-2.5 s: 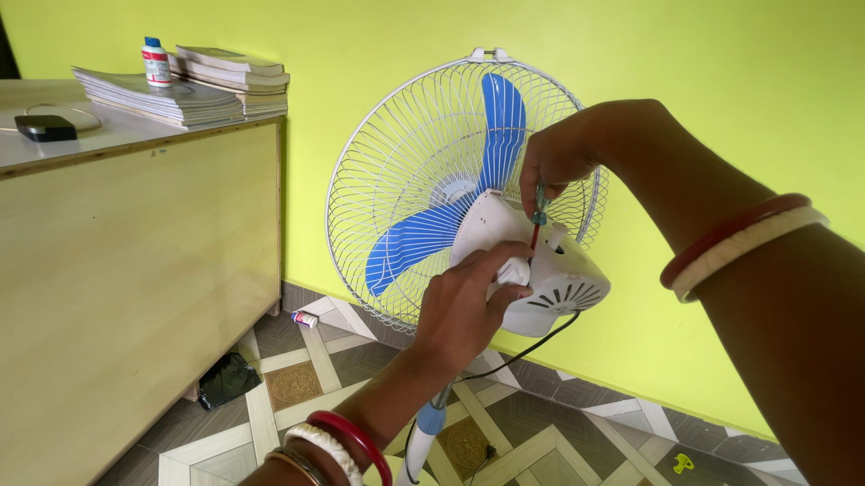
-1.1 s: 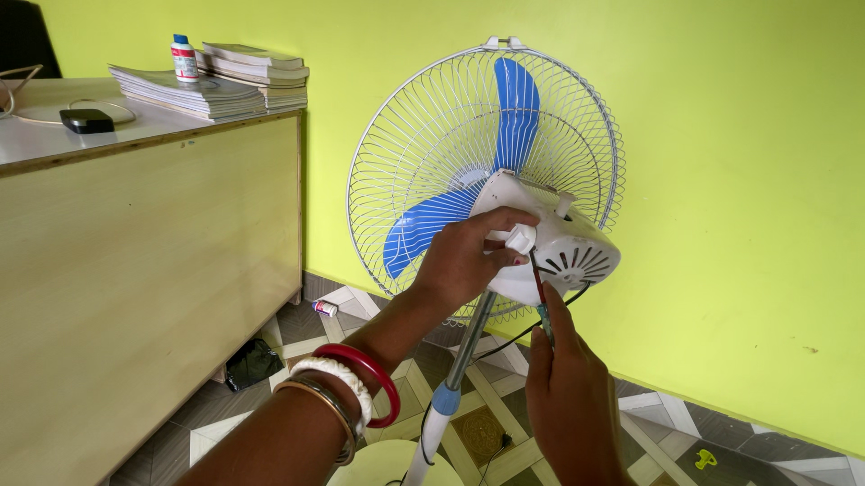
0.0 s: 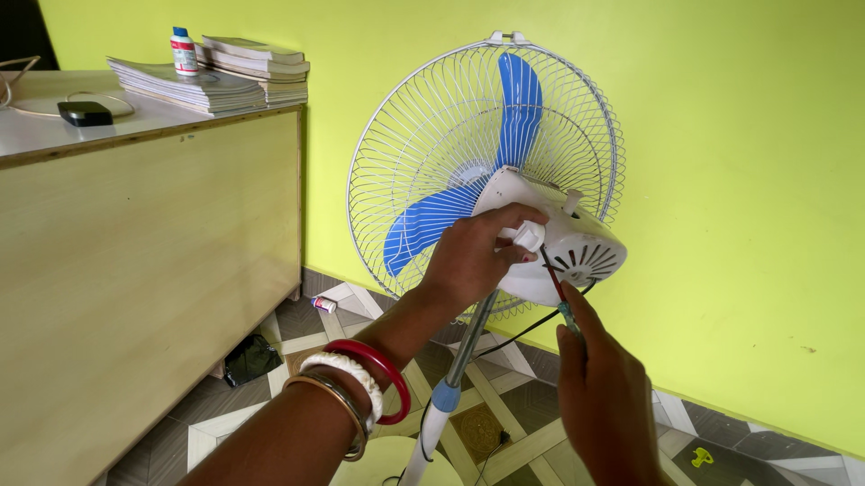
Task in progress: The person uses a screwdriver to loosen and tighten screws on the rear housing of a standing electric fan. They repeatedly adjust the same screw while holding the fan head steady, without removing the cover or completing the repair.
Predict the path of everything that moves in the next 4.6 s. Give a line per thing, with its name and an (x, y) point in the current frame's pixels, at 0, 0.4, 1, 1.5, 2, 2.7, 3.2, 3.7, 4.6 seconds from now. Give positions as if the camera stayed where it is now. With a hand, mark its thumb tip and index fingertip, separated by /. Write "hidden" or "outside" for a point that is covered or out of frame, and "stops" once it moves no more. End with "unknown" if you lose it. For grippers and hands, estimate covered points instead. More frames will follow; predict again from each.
screwdriver with green handle and red shaft: (565, 308) (601, 270) (596, 208) (598, 243) (579, 291) (585, 284) (587, 278) (592, 267) (595, 212)
right hand: (563, 326)/(567, 281) (611, 290)/(595, 272) (605, 206)/(584, 210) (611, 253)/(591, 251) (577, 307)/(572, 284) (587, 304)/(580, 278) (593, 298)/(586, 273) (600, 285)/(588, 266) (609, 214)/(589, 216)

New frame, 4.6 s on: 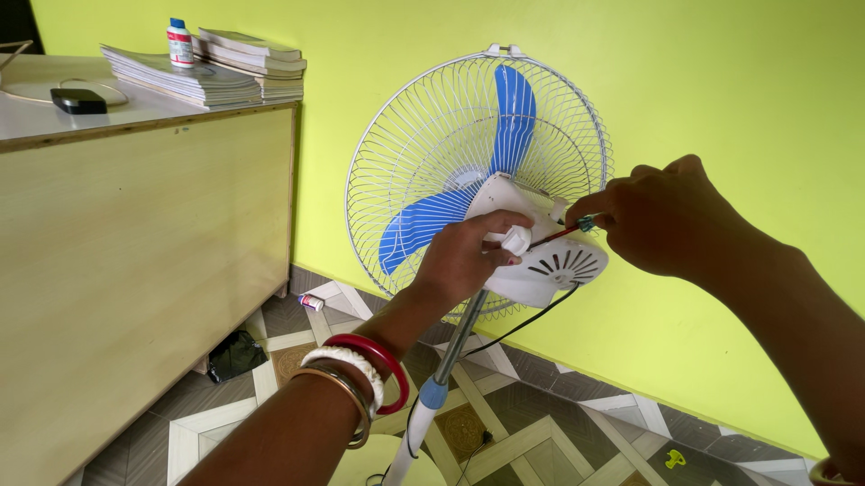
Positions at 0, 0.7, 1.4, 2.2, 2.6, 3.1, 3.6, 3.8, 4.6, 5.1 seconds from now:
screwdriver with green handle and red shaft: (584, 223) (580, 221) (578, 258) (581, 236) (558, 236) (546, 235) (543, 233) (546, 234) (583, 330) (597, 270)
left hand: (510, 261)/(527, 225) (507, 257)/(527, 223) (515, 263)/(526, 223) (530, 275)/(518, 227) (534, 269)/(519, 222) (535, 268)/(520, 224) (534, 269)/(520, 223) (535, 268)/(520, 223) (527, 271)/(520, 219) (537, 275)/(536, 235)
right hand: (597, 225)/(577, 226) (596, 219)/(573, 224) (615, 279)/(584, 258) (613, 248)/(585, 234) (572, 229)/(590, 231) (575, 227)/(576, 227) (572, 236)/(574, 230) (577, 226)/(576, 228) (585, 337)/(594, 340) (570, 271)/(592, 240)

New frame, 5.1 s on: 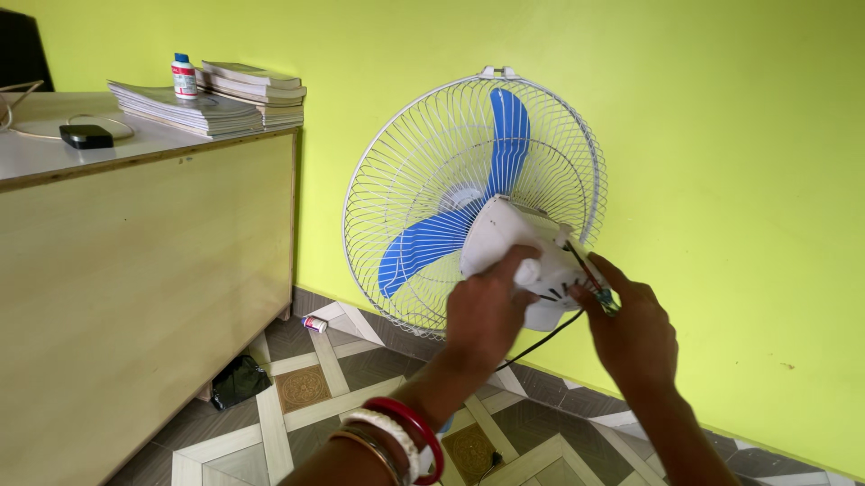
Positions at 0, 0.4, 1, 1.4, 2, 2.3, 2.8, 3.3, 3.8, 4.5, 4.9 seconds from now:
screwdriver with green handle and red shaft: (599, 288) (631, 297) (622, 298) (627, 267) (610, 267) (597, 259) (601, 246) (570, 243) (593, 247) (549, 343) (548, 350)
left hand: (538, 295)/(535, 255) (578, 229)/(568, 197) (574, 235)/(568, 237) (572, 233)/(569, 237) (577, 250)/(567, 227) (556, 297)/(544, 246) (543, 288)/(543, 246) (518, 284)/(518, 245) (556, 287)/(507, 244) (518, 268)/(529, 247) (521, 261)/(533, 246)
right hand: (571, 289)/(592, 257) (619, 320)/(624, 272) (650, 310)/(640, 301) (634, 270)/(648, 273) (619, 268)/(640, 270) (611, 256)/(634, 264) (603, 248)/(616, 243) (569, 243)/(572, 241) (593, 261)/(599, 246) (553, 368)/(545, 312) (540, 364)/(546, 320)

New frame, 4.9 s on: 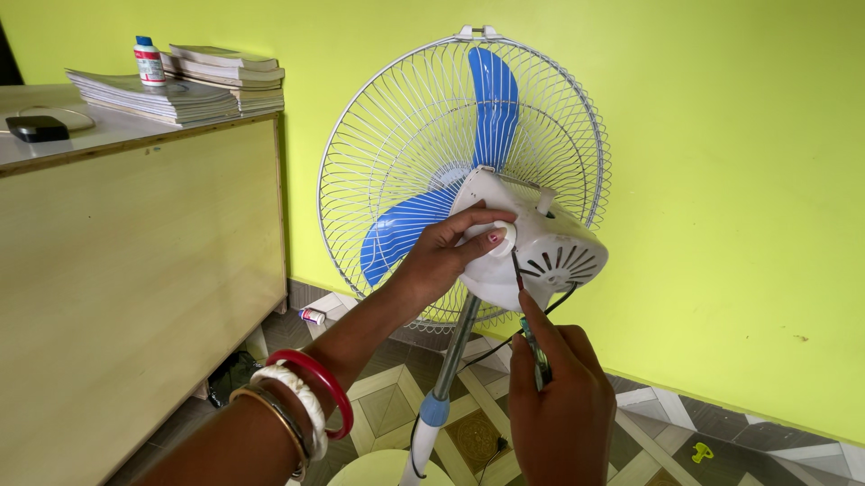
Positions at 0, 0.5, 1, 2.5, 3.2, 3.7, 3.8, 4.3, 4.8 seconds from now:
screwdriver with green handle and red shaft: (528, 328) (520, 331) (520, 329) (567, 284) (562, 234) stops
right hand: (521, 344)/(526, 297) (511, 341)/(518, 295) (510, 339)/(522, 297) (578, 301)/(574, 275) (602, 252)/(566, 232) (598, 240)/(560, 227) (602, 239)/(564, 225) (599, 240)/(563, 227) (603, 241)/(564, 236)

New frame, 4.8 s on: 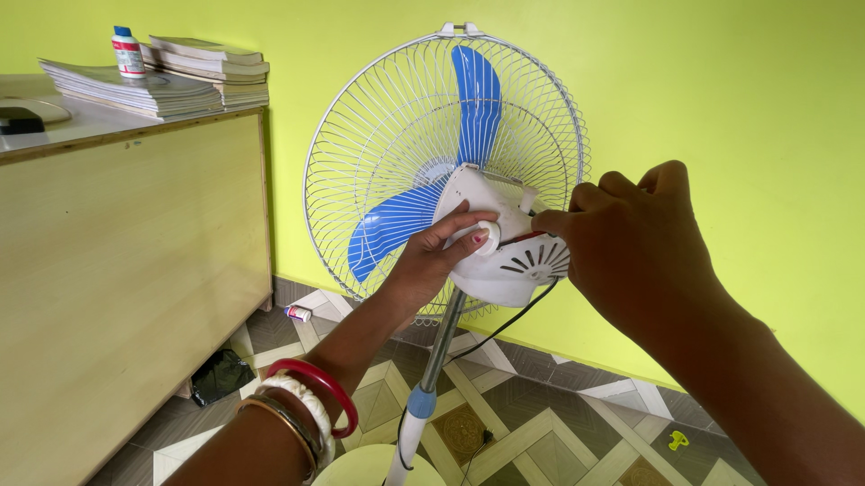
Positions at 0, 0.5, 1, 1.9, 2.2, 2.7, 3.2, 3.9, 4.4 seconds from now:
screwdriver with green handle and red shaft: (546, 231) (549, 228) (536, 230) (520, 279) (512, 288) (493, 315) (464, 323) (563, 263) (579, 194)
right hand: (586, 239)/(549, 235) (592, 231)/(555, 228) (577, 235)/(558, 233) (541, 335)/(534, 280) (508, 338)/(521, 294) (484, 330)/(499, 299) (454, 318)/(460, 297) (591, 286)/(561, 252) (601, 216)/(557, 215)

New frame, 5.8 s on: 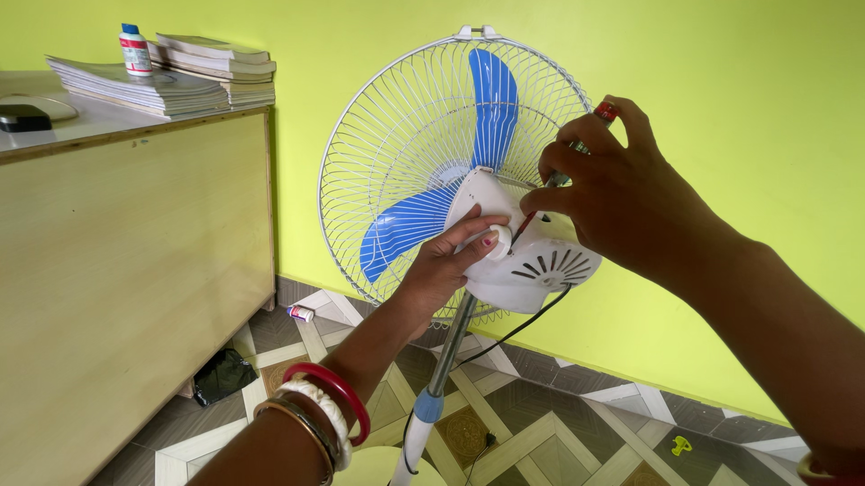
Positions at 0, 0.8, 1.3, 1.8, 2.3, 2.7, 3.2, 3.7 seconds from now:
screwdriver with green handle and red shaft: (556, 180) (617, 202) (572, 184) (552, 182) (569, 198) (605, 196) (561, 196) (562, 189)
right hand: (578, 203)/(535, 217) (613, 229)/(577, 223) (590, 208)/(548, 215) (573, 207)/(531, 212) (595, 230)/(543, 222) (610, 230)/(574, 220) (579, 222)/(538, 218) (578, 216)/(538, 214)

